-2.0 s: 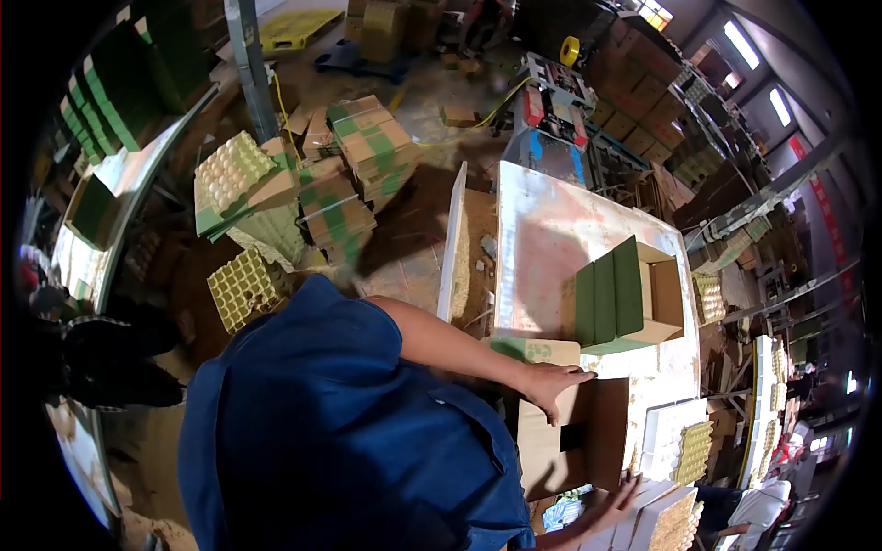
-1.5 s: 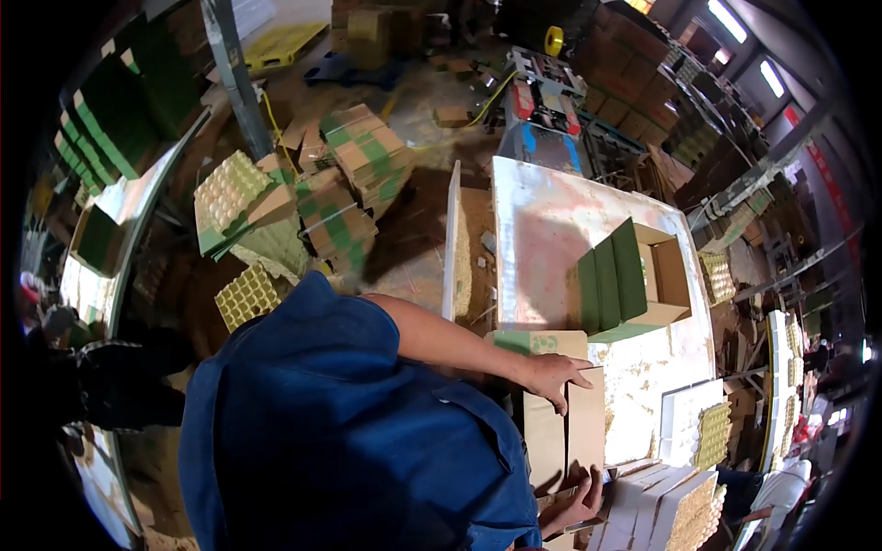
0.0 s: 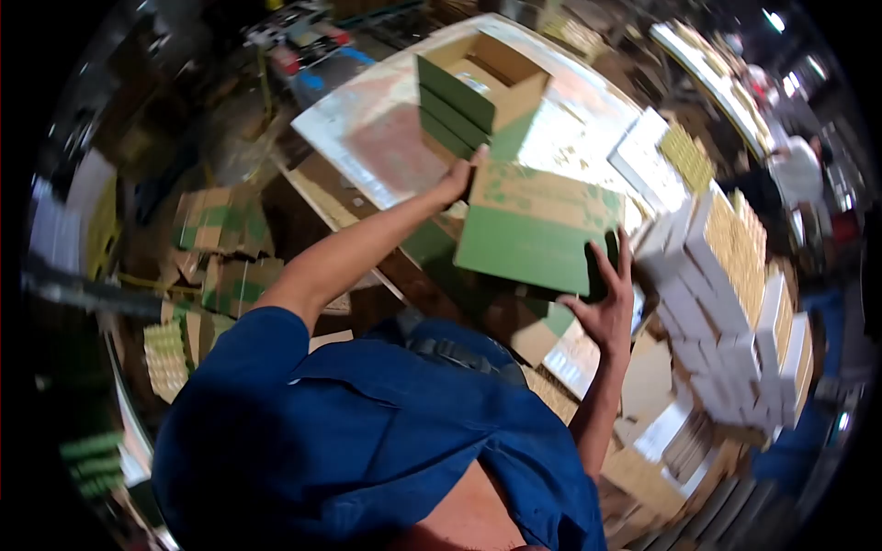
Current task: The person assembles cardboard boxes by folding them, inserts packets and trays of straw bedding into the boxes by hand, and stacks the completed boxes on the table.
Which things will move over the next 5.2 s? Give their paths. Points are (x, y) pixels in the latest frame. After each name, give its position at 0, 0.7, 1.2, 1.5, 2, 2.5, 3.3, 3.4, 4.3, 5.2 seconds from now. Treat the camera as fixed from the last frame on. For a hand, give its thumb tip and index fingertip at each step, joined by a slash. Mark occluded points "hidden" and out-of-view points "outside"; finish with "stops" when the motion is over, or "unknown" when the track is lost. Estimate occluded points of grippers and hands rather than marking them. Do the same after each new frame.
green and brown cardboard box: (537, 231) (526, 273) (527, 272) (532, 267) (533, 269) (534, 268) (526, 279) stops
white foam tray of straw bedding: (732, 255) (732, 255) (735, 252) (731, 256) (716, 258) (669, 290) (535, 259) (534, 261) (549, 284) (542, 284)
brown cardboard liner sheet: (645, 379) (645, 379) (645, 379) (645, 379) (645, 379) (645, 379) (645, 379) (645, 379) (645, 379) (727, 383)
left hand: (480, 148)/(492, 178) (494, 244)/(496, 220) (492, 245)/(495, 220) (492, 245)/(489, 210) (492, 246)/(492, 211) (499, 242)/(498, 213) (496, 215)/(494, 204) (495, 215)/(493, 204) (507, 309)/(554, 285) (521, 271)/(541, 262)
right hand: (570, 293)/(597, 244) (676, 253)/(671, 262) (723, 259)/(718, 273) (721, 277)/(717, 274) (720, 285)/(705, 279) (694, 336)/(681, 317) (593, 282)/(584, 278) (587, 282)/(579, 281) (628, 357)/(653, 352) (697, 411)/(698, 410)

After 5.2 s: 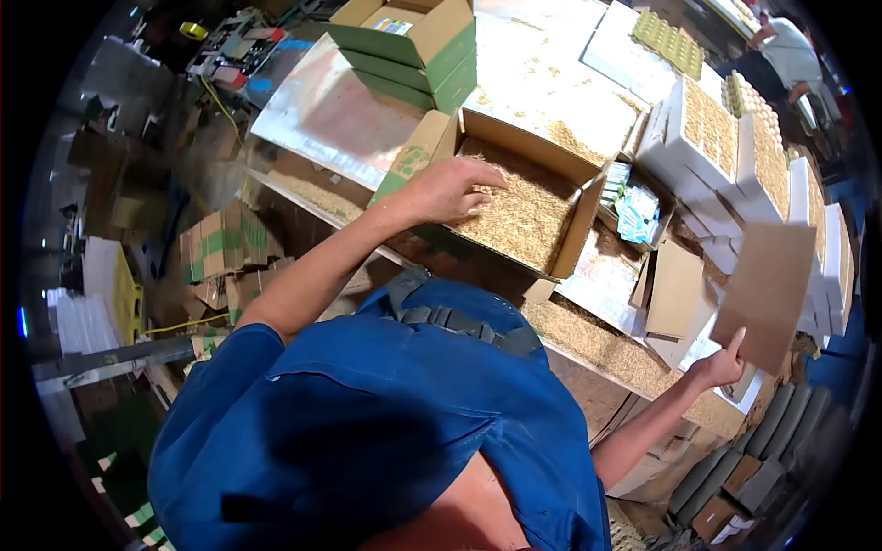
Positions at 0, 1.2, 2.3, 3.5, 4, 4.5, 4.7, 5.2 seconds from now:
green and brown cardboard box: (513, 200) (513, 200) (513, 200) (507, 199) (509, 195) (557, 147) (552, 49) (397, 9)
brown cardboard liner sheet: (765, 293) (509, 207) (501, 200) (501, 200) (501, 200) hidden hidden hidden
small colorful printed packet: hidden (639, 228) (666, 202) (526, 216) (513, 210) (469, 113) (450, 77) (406, 4)
left hand: (485, 201)/(505, 185) (483, 235)/(527, 214) (485, 235)/(527, 213) (456, 168)/(465, 145) (455, 189)/(469, 157) (317, 36)/(312, 29) (326, 12)/(344, 10) (318, 24)/(340, 29)
right hand: (736, 329)/(737, 326) (630, 244)/(644, 229) (658, 206)/(665, 203) (571, 228)/(580, 218) (548, 224)/(563, 209) (587, 198)/(577, 189) (593, 89)/(578, 84) (442, 12)/(448, 32)

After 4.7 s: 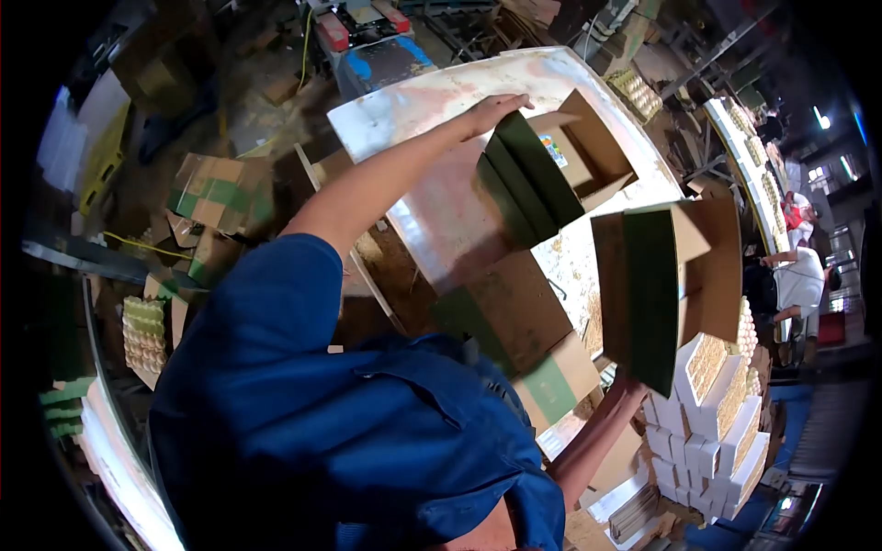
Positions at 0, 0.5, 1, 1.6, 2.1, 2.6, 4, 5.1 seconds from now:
green and brown cardboard box: (661, 289) (578, 150) (579, 148) (572, 143) (582, 134) stops
small colorful printed packet: (576, 254) (587, 150) (578, 144) (572, 146) (587, 142) stops
green and brown cardboard box: (517, 337) (517, 337) (517, 337) (517, 337) (517, 337) (521, 346) (540, 429) (535, 426)
left hand: (524, 97)/(531, 103) (507, 102)/(511, 115) (510, 96)/(518, 108) (520, 113)/(519, 121) (495, 107)/(496, 115) (480, 298)/(483, 275) (541, 367)/(540, 353) (550, 346)/(571, 292)
right hand: (669, 346)/(658, 324) (610, 189)/(594, 200) (594, 179)/(582, 207) (591, 176)/(579, 205) (611, 289)/(613, 287) (567, 391)/(571, 389) (646, 426)/(660, 414) (614, 382)/(625, 378)

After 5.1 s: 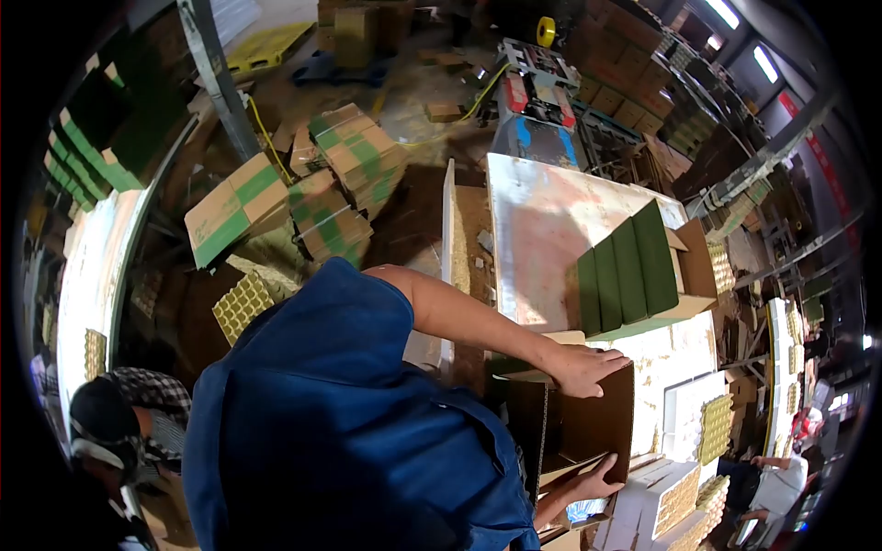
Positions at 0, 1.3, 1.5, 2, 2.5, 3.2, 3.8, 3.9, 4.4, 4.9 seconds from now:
green and brown cardboard box: (572, 427) (567, 428) (558, 432) (575, 435) (553, 438) (553, 443) (557, 441) (553, 443) (565, 444) (561, 445)
white foam tray of straw bedding: (675, 500) (675, 500) (675, 500) (675, 500) (675, 500) (675, 500) (670, 500) (668, 505) (644, 507) (620, 500)
left hand: (591, 392)/(622, 359) (559, 408)/(601, 361) (554, 410)/(585, 389) (578, 402)/(594, 394) (579, 354)/(557, 369) (566, 410)/(570, 396) (565, 412)/(573, 390) (563, 413)/(571, 385) (564, 410)/(580, 389) (567, 412)/(579, 393)
right hand: (614, 458)/(621, 463) (610, 465)/(610, 456) (573, 477)/(577, 469) (532, 484)/(556, 485) (535, 492)/(576, 488) (619, 477)/(616, 478) (657, 513)/(654, 511) (646, 515)/(653, 513) (634, 524)/(638, 521) outside/(611, 533)

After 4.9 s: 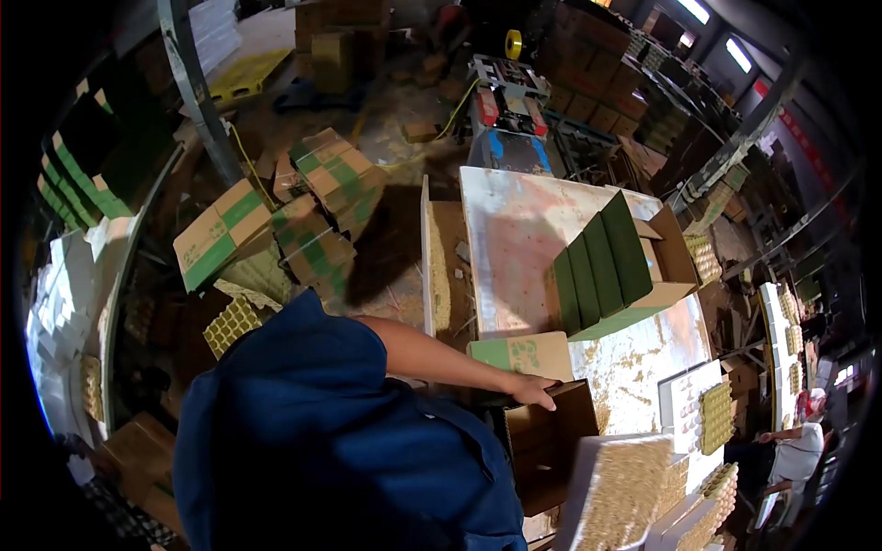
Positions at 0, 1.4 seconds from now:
green and brown cardboard box: (549, 444) (516, 463)
white foam tray of straw bedding: (620, 496) (555, 446)
left hand: (551, 410)/(563, 391) (513, 464)/(567, 461)
right hand: (607, 550)/(613, 529) (554, 481)/(566, 476)

